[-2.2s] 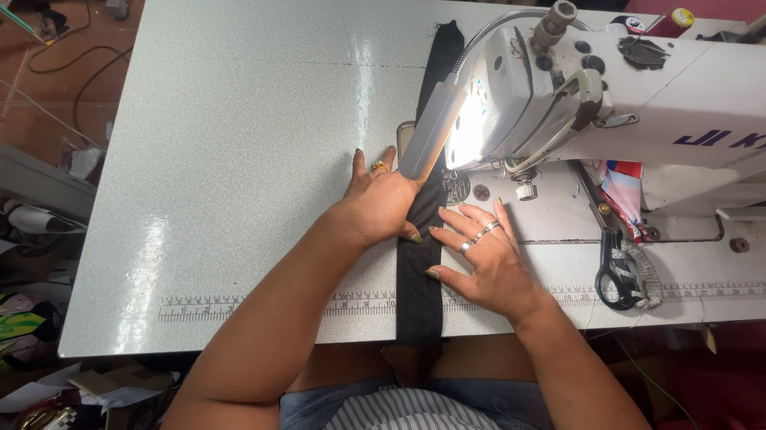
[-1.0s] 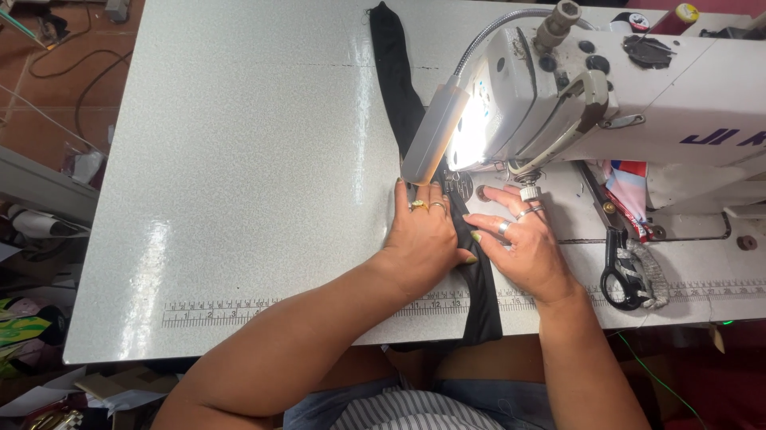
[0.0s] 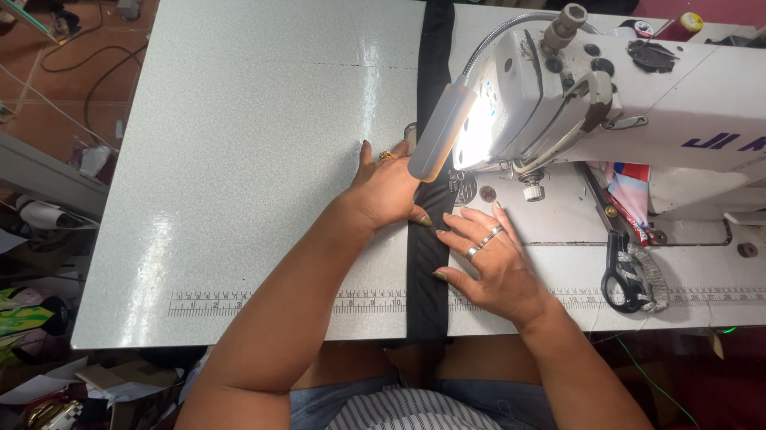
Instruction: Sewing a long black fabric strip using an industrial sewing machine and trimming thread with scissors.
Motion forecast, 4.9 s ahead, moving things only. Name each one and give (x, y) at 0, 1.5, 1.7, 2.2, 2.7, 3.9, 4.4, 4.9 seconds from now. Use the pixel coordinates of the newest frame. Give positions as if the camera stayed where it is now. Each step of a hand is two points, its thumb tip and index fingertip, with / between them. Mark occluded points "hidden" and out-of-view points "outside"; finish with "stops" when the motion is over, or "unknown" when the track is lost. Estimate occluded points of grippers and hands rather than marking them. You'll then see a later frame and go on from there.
long black fabric strip: (434, 201) (458, 202) (453, 203) (435, 204) (443, 209) (446, 206) (435, 204) (449, 208)
left hand: (432, 223)/(429, 170) (477, 266)/(446, 198) (448, 254)/(440, 188) (430, 236)/(431, 181) (434, 239)/(442, 190) (442, 255)/(434, 192) (428, 235)/(426, 180) (446, 252)/(440, 194)
right hand: (434, 272)/(439, 237) (475, 233)/(474, 213) (457, 249)/(457, 231) (432, 273)/(437, 237) (446, 256)/(450, 226) (449, 254)/(453, 234) (434, 269)/(437, 239) (460, 243)/(457, 226)

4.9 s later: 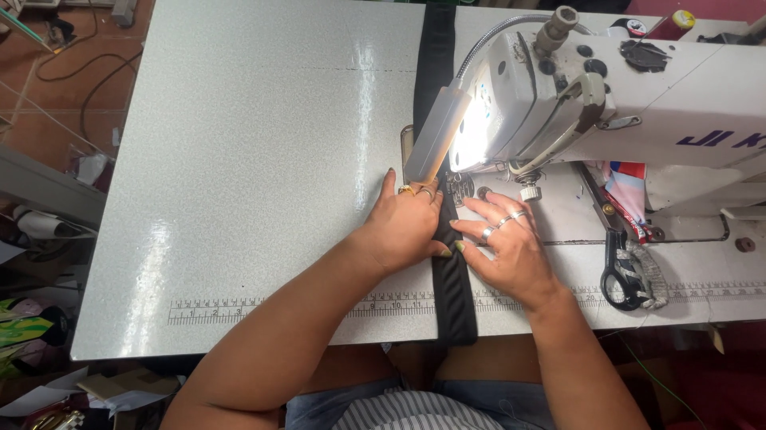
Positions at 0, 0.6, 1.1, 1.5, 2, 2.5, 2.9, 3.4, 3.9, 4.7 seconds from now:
long black fabric strip: (448, 209) (454, 203) (445, 206) (440, 205) (445, 205) (451, 205) (449, 206) (445, 206) (430, 205) (454, 206)
left hand: (445, 253)/(438, 195) (472, 262)/(448, 206) (441, 255)/(431, 190) (437, 246)/(429, 183) (439, 243)/(436, 191) (459, 251)/(434, 188) (459, 240)/(431, 180) (439, 244)/(433, 186) (421, 219)/(428, 174) (457, 267)/(443, 206)
right hand: (460, 244)/(456, 227) (472, 229)/(464, 212) (450, 254)/(453, 233) (441, 259)/(443, 234) (446, 246)/(449, 221) (460, 242)/(460, 228) (469, 237)/(463, 222) (440, 266)/(445, 227) (433, 266)/(438, 239) (466, 234)/(460, 221)

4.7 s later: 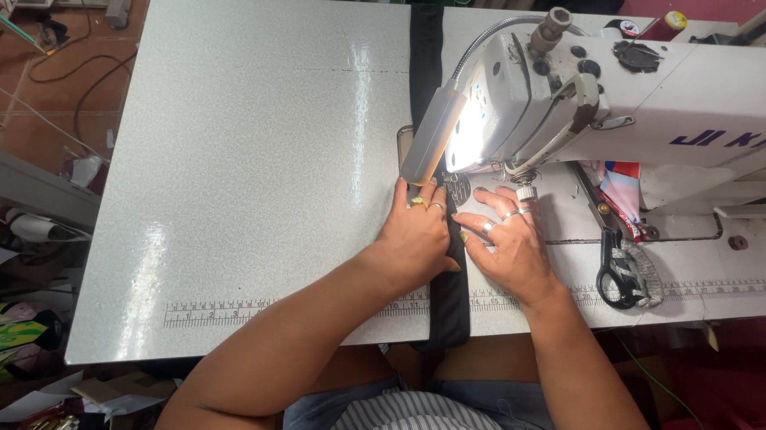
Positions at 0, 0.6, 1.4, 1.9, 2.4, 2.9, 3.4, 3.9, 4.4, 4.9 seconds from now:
long black fabric strip: (451, 205) (446, 208) (435, 208) (446, 207) (452, 205) (438, 209) (430, 208) (445, 210) (451, 208) (433, 207)
left hand: (455, 266)/(441, 206) (444, 261)/(436, 193) (428, 235)/(435, 183) (445, 254)/(430, 191) (459, 264)/(440, 206) (432, 253)/(428, 189) (428, 238)/(430, 178) (441, 255)/(437, 194) (463, 251)/(434, 186) (444, 237)/(434, 169)
right hand: (464, 234)/(458, 221) (449, 250)/(452, 226) (433, 263)/(439, 234) (458, 242)/(456, 224) (471, 227)/(466, 214) (440, 265)/(444, 238) (430, 266)/(431, 233) (456, 240)/(451, 220) (467, 228)/(460, 210) (440, 265)/(441, 241)

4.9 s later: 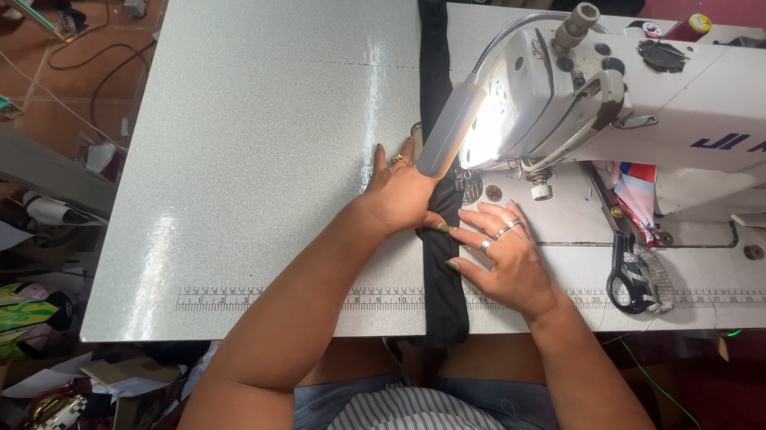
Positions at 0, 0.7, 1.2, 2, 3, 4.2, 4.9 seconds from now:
left hand: (455, 234)/(447, 165) (441, 225)/(443, 186) (465, 247)/(440, 183) (449, 222)/(433, 148) (453, 241)/(449, 176) (445, 233)/(443, 173) (448, 239)/(441, 185)
right hand: (450, 261)/(452, 238) (446, 254)/(451, 225) (479, 233)/(470, 211) (447, 261)/(450, 230) (463, 239)/(464, 219) (450, 258)/(455, 232) (454, 248)/(460, 228)

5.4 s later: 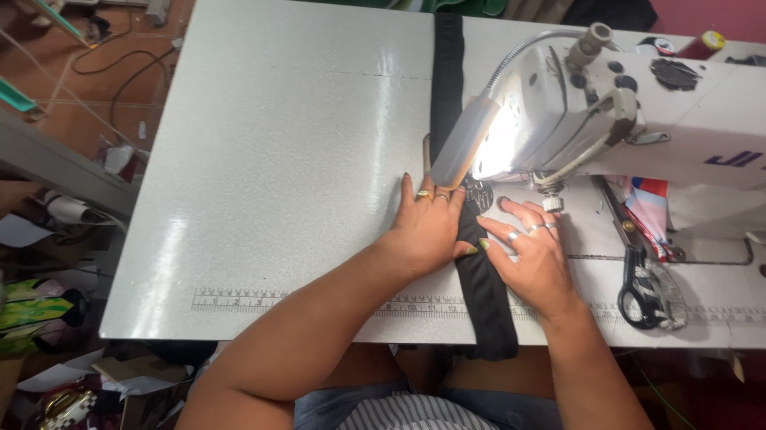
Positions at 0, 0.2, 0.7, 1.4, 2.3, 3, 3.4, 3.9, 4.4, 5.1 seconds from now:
long black fabric strip: (468, 215) (472, 215) (471, 202) (456, 205) (467, 209) (457, 200) (462, 208) (466, 214) (469, 209) (471, 204)
left hand: (472, 248)/(458, 186) (478, 250)/(462, 188) (489, 261)/(466, 194) (458, 246)/(456, 184) (475, 242)/(453, 182) (459, 209)/(438, 140) (465, 223)/(463, 205) (459, 243)/(463, 196) (477, 243)/(464, 189) (489, 249)/(461, 179)
right hand: (484, 242)/(481, 221) (490, 244)/(487, 221) (493, 242)/(487, 222) (456, 267)/(462, 241) (487, 245)/(482, 233) (460, 267)/(466, 240) (460, 264)/(466, 241) (463, 262)/(466, 236) (498, 241)/(480, 221) (490, 240)/(486, 218)

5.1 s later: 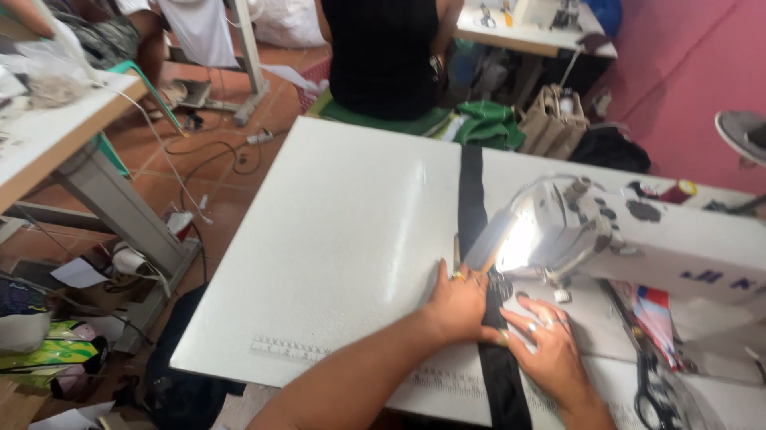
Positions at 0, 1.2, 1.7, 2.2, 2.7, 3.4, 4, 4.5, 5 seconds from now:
long black fabric strip: (491, 299) (485, 298) (495, 297) (484, 294) (482, 294) (483, 276) (479, 221) (472, 219) (471, 221)
left hand: (507, 342)/(483, 275) (490, 336)/(477, 280) (501, 357)/(482, 298) (485, 334)/(476, 282) (477, 320)/(481, 284) (506, 327)/(470, 284) (484, 309)/(485, 269) (496, 328)/(480, 279) (490, 307)/(474, 255)
right hand: (508, 334)/(504, 313) (502, 339)/(501, 319) (512, 331)/(508, 317) (486, 351)/(490, 327) (484, 348)/(489, 333) (509, 331)/(507, 312) (488, 344)/(488, 330) (526, 328)/(510, 316) (512, 336)/(494, 319)

